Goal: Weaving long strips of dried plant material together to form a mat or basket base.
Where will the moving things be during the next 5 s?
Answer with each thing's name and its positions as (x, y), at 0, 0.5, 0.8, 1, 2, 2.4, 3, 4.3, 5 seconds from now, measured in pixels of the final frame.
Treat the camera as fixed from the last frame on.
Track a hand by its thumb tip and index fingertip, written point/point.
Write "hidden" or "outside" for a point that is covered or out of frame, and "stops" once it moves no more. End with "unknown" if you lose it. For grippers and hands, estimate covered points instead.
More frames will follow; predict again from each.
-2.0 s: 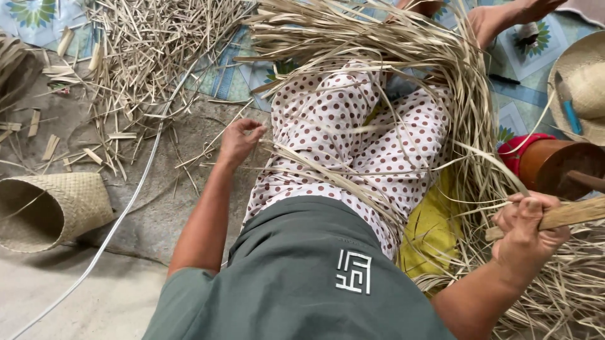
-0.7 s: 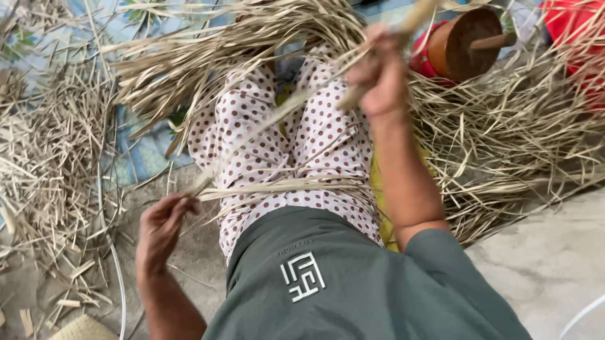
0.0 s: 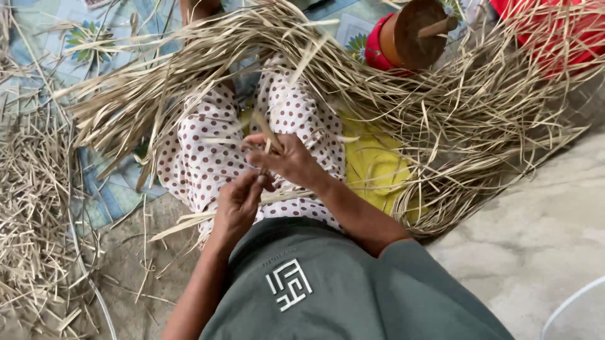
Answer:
flat bamboo scraper stick: (269, 142) (511, 52) (455, 71) (421, 82) (275, 130) (232, 148) (223, 140) (224, 123) (212, 162)
long dried leaf strip: (293, 80) (360, 98) (381, 135) (351, 72) (251, 81) (241, 80) (249, 107) (263, 126) (253, 129)
left hand: (267, 176)/(278, 184) (164, 220)/(171, 215) (190, 197)/(201, 203) (241, 159)/(248, 166) (198, 137)/(198, 136) (197, 144)/(195, 137) (212, 148)/(212, 147) (220, 136)/(230, 127) (168, 132)/(185, 138)
right hand: (250, 163)/(246, 146) outside unknown

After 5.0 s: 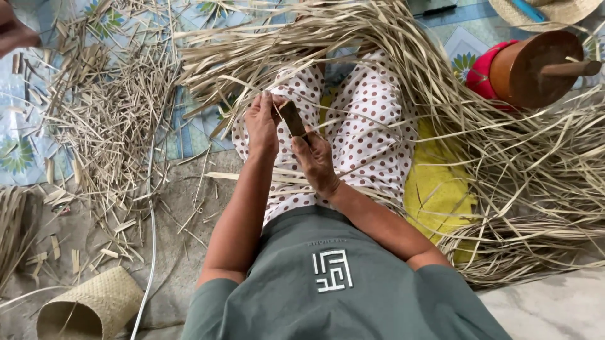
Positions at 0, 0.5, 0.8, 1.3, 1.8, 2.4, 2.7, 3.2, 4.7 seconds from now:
flat bamboo scraper stick: (300, 134) (332, 122) (322, 115) (305, 137) (322, 145) (323, 128) (308, 141) (299, 154) (333, 147)
long dried leaf strip: (345, 115) (355, 115) (351, 109) (348, 112) (352, 129) (356, 124) (347, 138) (332, 136) (342, 119)
left hand: (265, 93)/(276, 103) (220, 85)/(248, 77) (305, 115)/(314, 114) (284, 110)/(292, 114) (241, 95)/(254, 98) (296, 125)/(310, 127) (296, 122)/(302, 128) (260, 104)/(267, 115) (314, 142)/(319, 146)
right hand: (295, 137)/(292, 152) (337, 117)/(328, 139) (322, 118)/(312, 125) (299, 138)/(298, 152) (318, 141)/(317, 170) (318, 131)/(316, 142) (301, 143)/(302, 137) (295, 155)/(298, 174) (330, 133)/(341, 152)

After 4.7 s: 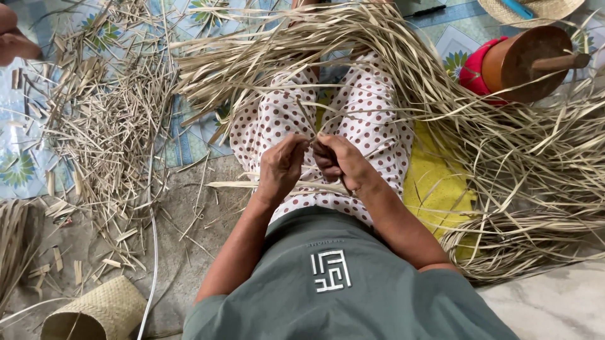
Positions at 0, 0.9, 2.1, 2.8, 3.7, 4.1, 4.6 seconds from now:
flat bamboo scraper stick: (323, 146) (306, 141) (320, 149) (301, 152) (309, 151) (300, 145) (320, 145)
long dried leaf strip: (331, 118) (328, 115) (323, 113) (315, 116) stops
left hand: (304, 142)/(309, 146) (296, 151)/(301, 152) (278, 160)/(283, 165) (289, 159)/(293, 160) (278, 165)/(282, 168) (282, 171)/(284, 158) (257, 176)/(261, 180)
right hand: (319, 132)/(332, 151) (305, 141)/(312, 157) (319, 136)/(322, 155) (300, 147)/(309, 164) (309, 143)/(313, 162) (301, 146)/(304, 166) (323, 135)/(326, 155)

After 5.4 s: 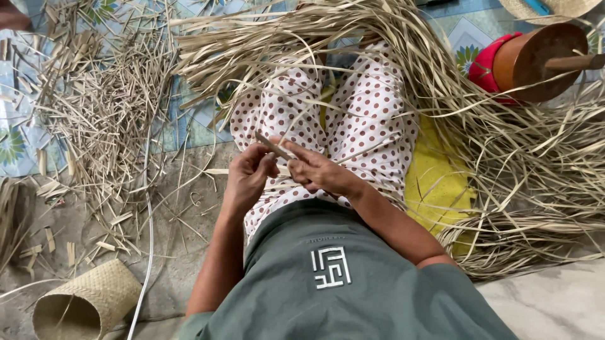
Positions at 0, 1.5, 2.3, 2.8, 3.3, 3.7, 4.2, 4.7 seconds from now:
flat bamboo scraper stick: (286, 158) (313, 135) hidden hidden hidden (362, 125) (404, 122) (371, 130)
long dried leaf strip: (307, 111) (332, 97) (361, 146) (346, 186) hidden hidden hidden hidden
long dried leaf strip: hidden hidden hidden hidden hidden (280, 72) (289, 21) (312, 16)
left hand: (270, 155)/(278, 153) (271, 171)/(276, 170) (102, 130)/(104, 135) (304, 80)/(315, 85) (213, 61)/(212, 46) (218, 85)/(227, 92) (231, 101)/(234, 100) (251, 114)/(258, 112)
right hand: (292, 161)/(278, 140) (298, 146)/(292, 150) unknown

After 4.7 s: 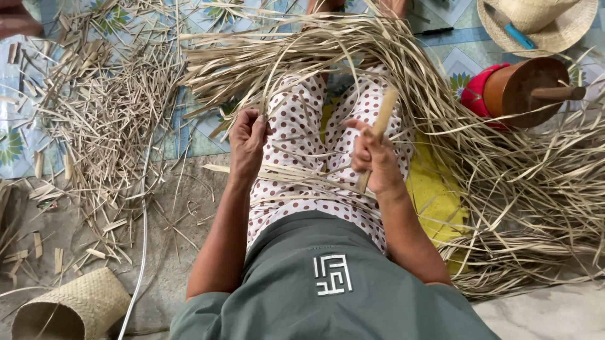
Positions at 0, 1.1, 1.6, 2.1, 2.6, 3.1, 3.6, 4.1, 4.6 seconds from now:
flat bamboo scraper stick: (375, 140) (351, 118) (419, 92) (594, 38) (313, 153) (372, 129) (328, 126) (365, 127) (393, 125)
long dried leaf strip: (326, 33) (343, 84) (365, 103) (432, 73) (356, 62) (359, 76) (371, 89) (378, 115) (379, 118)
left hand: (263, 118)/(269, 118) (289, 138)/(292, 141) (291, 144)/(294, 148) (296, 141)/(298, 146) (285, 130)/(287, 131) (288, 144)/(288, 144) (289, 149)/(291, 152) (258, 147)/(258, 151) (239, 142)/(238, 146)
right hand: (366, 128)/(349, 122) (327, 117)/(328, 125) (392, 83)/(386, 87) (552, 48)/(537, 79) (313, 157)/(319, 166) (365, 134)/(369, 140) (326, 120)/(325, 133) (366, 111)/(361, 127) (402, 107)/(393, 122)

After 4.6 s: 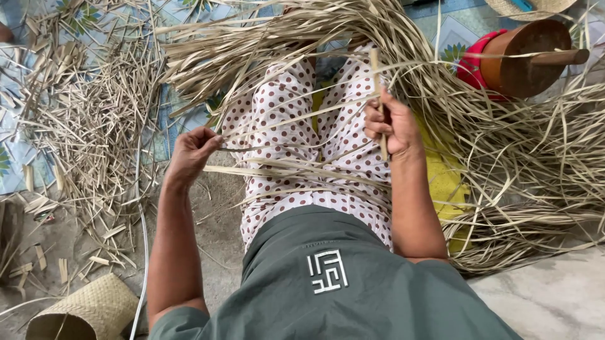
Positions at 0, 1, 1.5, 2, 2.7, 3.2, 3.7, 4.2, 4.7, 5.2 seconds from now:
flat bamboo scraper stick: (380, 106) (327, 131) (324, 124) (309, 109) (291, 128) (318, 129) (307, 111) (305, 132) (317, 129) (303, 119)
long dried leaf strip: (364, 99) (346, 91) (331, 96) (329, 81) (326, 103) (335, 102) (338, 100) (331, 105) (335, 102) (340, 104)
left hand: (221, 138)/(220, 142) (293, 95)/(289, 67) (201, 68)/(171, 38) (292, 117)/(299, 113) (254, 78)/(266, 84) (202, 68)/(209, 68) (272, 101)/(290, 99) (248, 94)/(262, 100) (190, 90)/(215, 89) (273, 120)/(286, 116)
right hand: (387, 86)/(379, 102) (321, 102)/(319, 122) (323, 107)/(319, 125) (314, 109)/(308, 122) (282, 131)/(286, 144) (321, 124)/(314, 138) (303, 112)/(300, 123) (304, 127)/(303, 147) (317, 123)/(313, 142) (297, 120)/(297, 135)

